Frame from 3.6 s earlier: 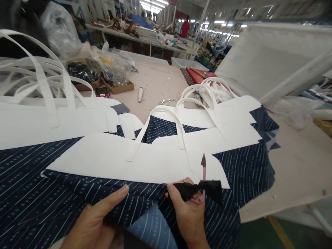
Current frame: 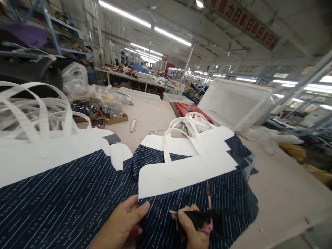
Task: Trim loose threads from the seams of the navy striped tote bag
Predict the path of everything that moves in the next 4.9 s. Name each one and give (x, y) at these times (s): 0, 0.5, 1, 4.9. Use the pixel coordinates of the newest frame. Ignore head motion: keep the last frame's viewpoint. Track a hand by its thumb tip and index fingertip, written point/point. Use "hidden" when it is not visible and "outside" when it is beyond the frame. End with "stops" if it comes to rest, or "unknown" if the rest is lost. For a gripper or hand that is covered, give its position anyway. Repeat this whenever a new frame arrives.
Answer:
black thread snips with pink blade tool: (202, 219) (204, 224) (182, 218) (194, 214)
navy striped tote panel with white top: (192, 187) (126, 214) (121, 214) (22, 228)
right hand: (181, 209)/(178, 220) (180, 214)/(183, 225) (159, 212)/(160, 224) (178, 205)/(182, 214)

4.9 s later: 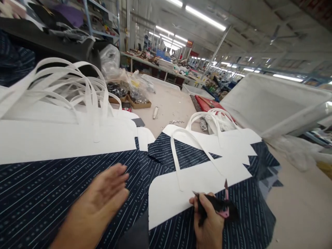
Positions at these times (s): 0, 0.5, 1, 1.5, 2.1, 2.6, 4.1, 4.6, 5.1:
black thread snips with pink blade tool: (215, 205) (220, 211) (204, 207) (203, 205) (195, 197) (193, 198) hidden hidden (213, 199)
navy striped tote panel with white top: (202, 201) (208, 202) (143, 189) (147, 185) (149, 184) (144, 185) hidden hidden (70, 150)
right hand: (200, 192)/(202, 202) (205, 198)/(205, 208) (183, 195)/(183, 205) (182, 195)/(181, 204) (174, 189)/(174, 197) (173, 189)/(172, 200) unknown

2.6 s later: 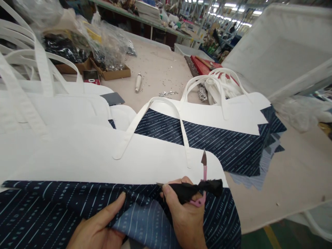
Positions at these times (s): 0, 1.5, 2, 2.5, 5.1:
black thread snips with pink blade tool: (193, 192) hidden hidden (220, 190) (218, 208)
navy striped tote panel with white top: (127, 185) hidden hidden (24, 203) (24, 203)

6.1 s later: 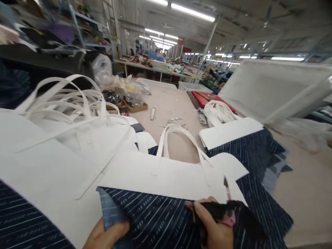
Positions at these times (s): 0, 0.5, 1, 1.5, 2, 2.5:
black thread snips with pink blade tool: (220, 213) (224, 215) (224, 214) (226, 212) (221, 210) (210, 210)
navy striped tote panel with white top: (169, 199) (185, 202) (179, 195) (187, 194) (174, 199) (174, 196)
right hand: (194, 214)/(201, 218) (204, 204)/(205, 214) (205, 202)/(207, 213) (206, 203)/(207, 212) (201, 200)/(200, 208) (189, 197)/(188, 208)

